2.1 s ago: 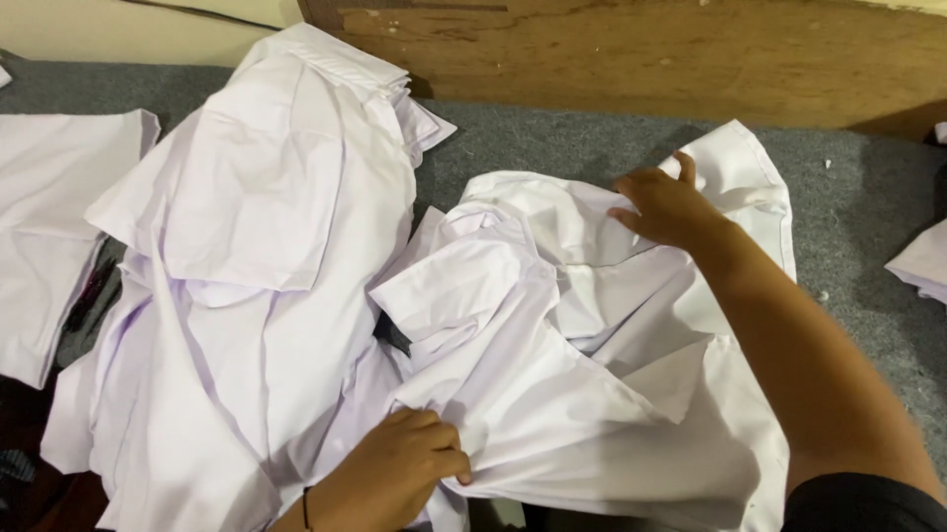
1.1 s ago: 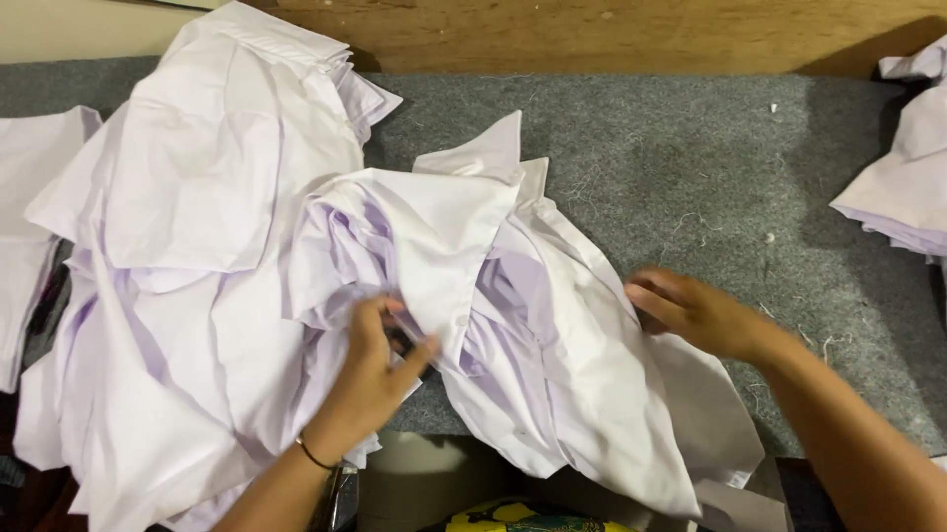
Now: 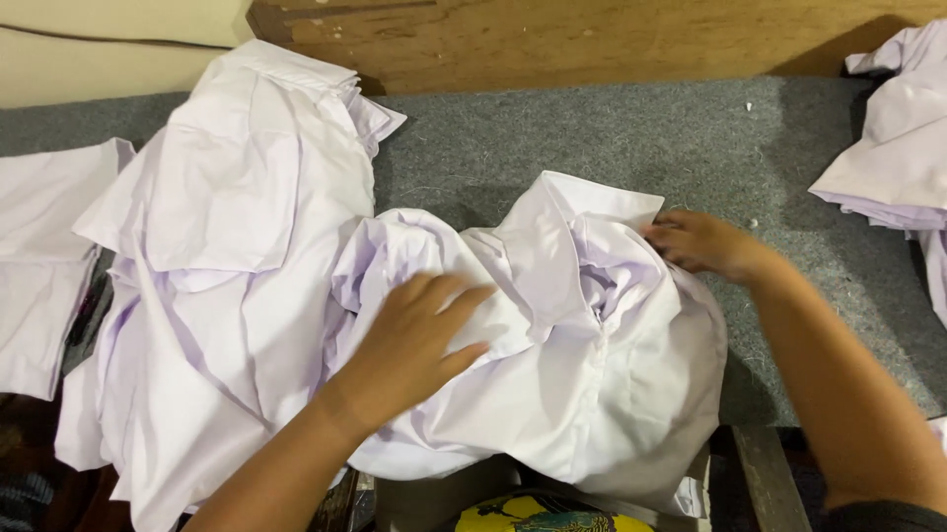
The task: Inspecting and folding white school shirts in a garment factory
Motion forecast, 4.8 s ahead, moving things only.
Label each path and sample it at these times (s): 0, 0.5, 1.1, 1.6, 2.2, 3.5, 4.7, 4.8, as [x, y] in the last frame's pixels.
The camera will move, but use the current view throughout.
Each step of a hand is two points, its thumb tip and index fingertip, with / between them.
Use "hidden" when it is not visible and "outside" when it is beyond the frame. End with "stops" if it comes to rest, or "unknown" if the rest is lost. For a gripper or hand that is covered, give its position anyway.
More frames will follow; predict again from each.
white school shirt with crest and flag patches: [540, 340] [575, 273] [544, 294] [533, 297] [546, 286] [526, 292] [533, 293] [534, 293]
left hand: [476, 348]/[487, 292] [467, 213]/[470, 218] [498, 161]/[502, 155] [479, 174]/[501, 175] [452, 166]/[482, 162] [468, 191]/[464, 188] [424, 163]/[398, 158] [432, 160]/[404, 148]
right hand: [648, 224]/[649, 224] [721, 87]/[725, 78] [569, 148]/[574, 132] [618, 184]/[629, 167] [741, 141]/[749, 147] [548, 176]/[520, 199] [594, 155]/[603, 160] [601, 160]/[610, 173]

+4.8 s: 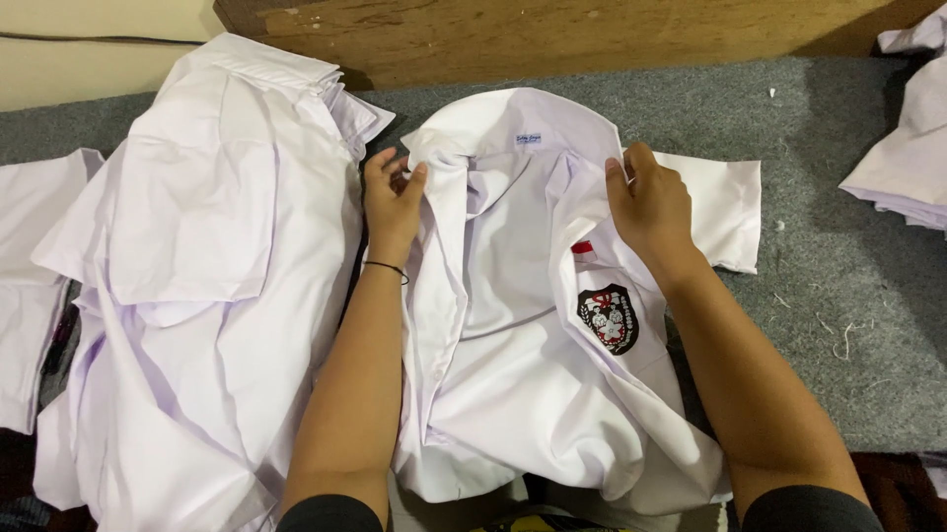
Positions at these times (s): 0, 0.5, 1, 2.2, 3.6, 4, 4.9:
left hand: [425, 167]/[394, 153] [527, 209]/[516, 175] [508, 197]/[499, 211] [526, 228]/[518, 217] [528, 224]/[516, 228] stops
right hand: [613, 165]/[623, 177] [587, 187]/[584, 185] [587, 198]/[573, 199] [543, 240]/[547, 235] [544, 236]/[546, 242] [540, 235]/[540, 245] [526, 247]/[529, 238]

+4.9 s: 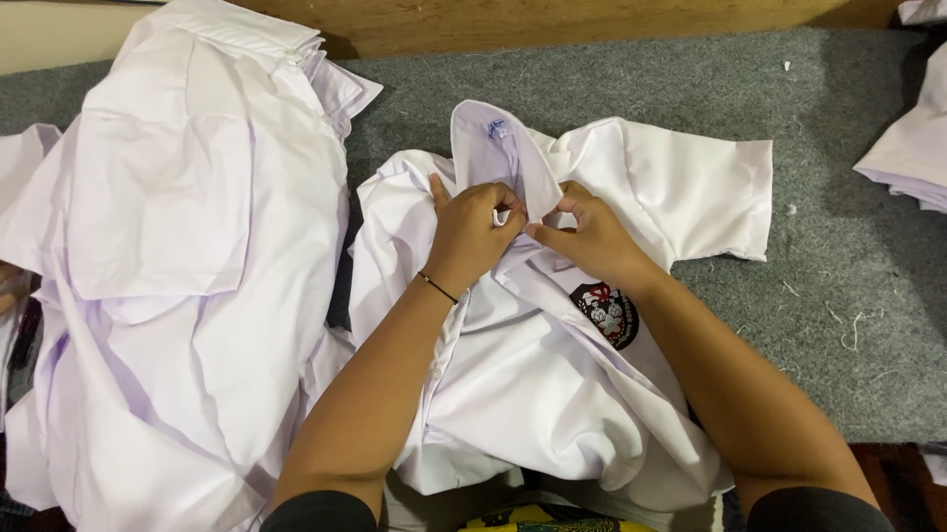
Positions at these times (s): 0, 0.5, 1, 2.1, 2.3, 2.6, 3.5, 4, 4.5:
right hand: [527, 237]/[530, 227] [541, 208]/[551, 210] [543, 205]/[544, 210] [538, 205]/[544, 212] [547, 199]/[552, 204] [542, 202]/[547, 207] stops

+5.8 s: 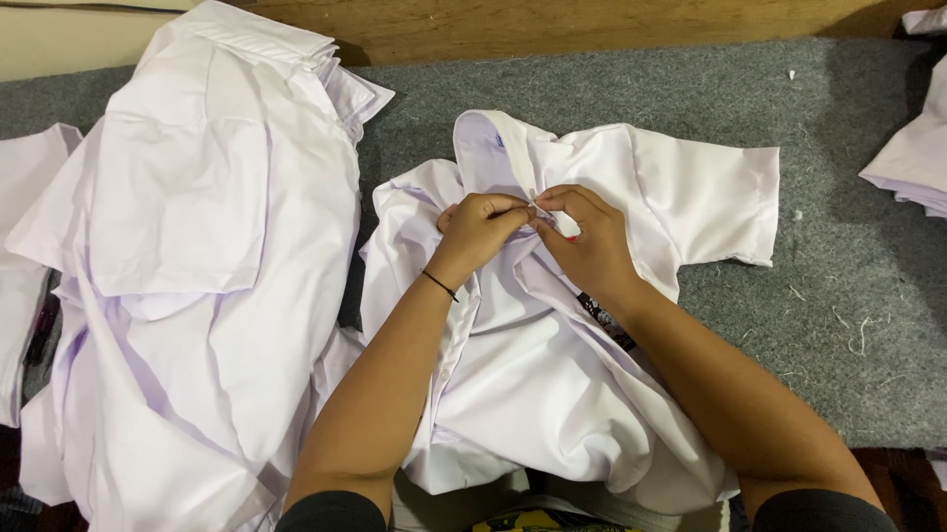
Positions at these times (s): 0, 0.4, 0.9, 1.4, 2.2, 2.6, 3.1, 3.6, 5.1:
left hand: [531, 207]/[538, 207] [534, 215]/[535, 211] [530, 214]/[535, 215] [543, 225]/[542, 224] [533, 219]/[536, 222] [533, 217]/[537, 218] [532, 210]/[535, 213] [533, 206]/[538, 209] [540, 228]/[533, 208]
right hand: [537, 216]/[540, 206] [544, 217]/[543, 201] [542, 216]/[544, 204] [558, 228]/[555, 229] [550, 218]/[539, 220] [550, 220]/[539, 216] [558, 210]/[556, 208] [544, 215]/[550, 203] [548, 218]/[538, 223]

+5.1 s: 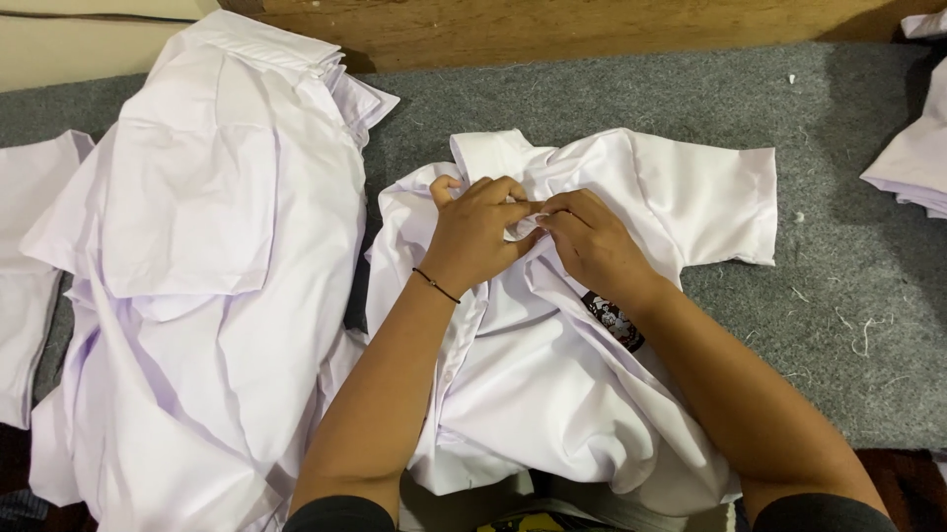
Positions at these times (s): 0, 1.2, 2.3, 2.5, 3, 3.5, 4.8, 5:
left hand: [544, 231]/[536, 211] [531, 220]/[538, 210] [534, 216]/[529, 213] [530, 222]/[530, 221] [535, 220]/[544, 215] [537, 220]/[546, 219] [535, 202]/[542, 209] [534, 203]/[541, 210]
right hand: [551, 220]/[542, 226] [559, 207]/[550, 206] [547, 214]/[550, 193] [545, 218]/[545, 195] [552, 214]/[552, 180] [553, 219]/[552, 204] stops

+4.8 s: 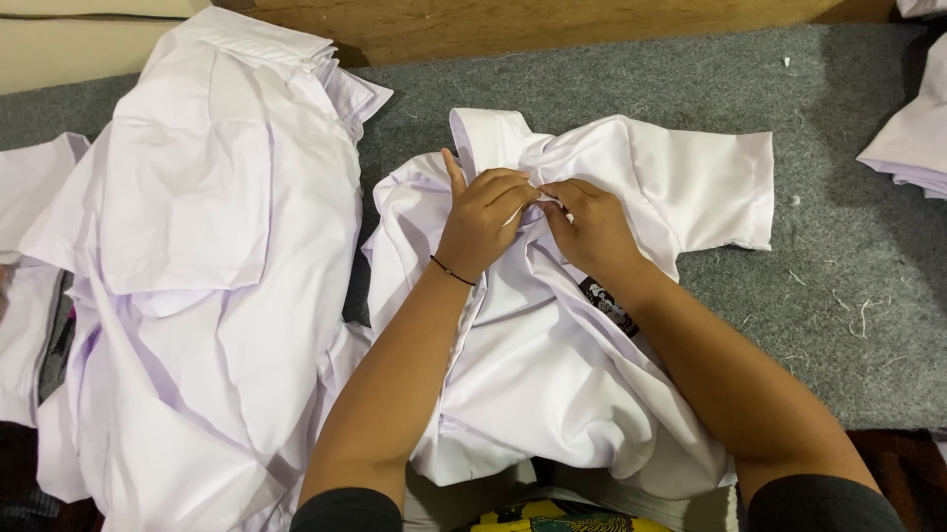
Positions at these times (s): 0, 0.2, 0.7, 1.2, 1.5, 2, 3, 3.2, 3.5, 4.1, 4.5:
left hand: [529, 190]/[537, 197] [528, 191]/[535, 198] [508, 177]/[518, 186] [546, 210]/[550, 190] [522, 220]/[536, 182] [493, 181]/[495, 179] [531, 243]/[530, 216] [539, 248]/[523, 230] [533, 247]/[516, 242] [524, 232]/[519, 225] [540, 233]/[532, 227]
right hand: [545, 199]/[541, 188] [548, 198]/[542, 186] [544, 199]/[546, 184] [586, 167]/[578, 177] [595, 167]/[588, 166] [543, 226]/[541, 206] [570, 202]/[574, 194] [559, 248]/[560, 226] [545, 261]/[553, 250] [563, 223]/[554, 208] [560, 232]/[555, 212]

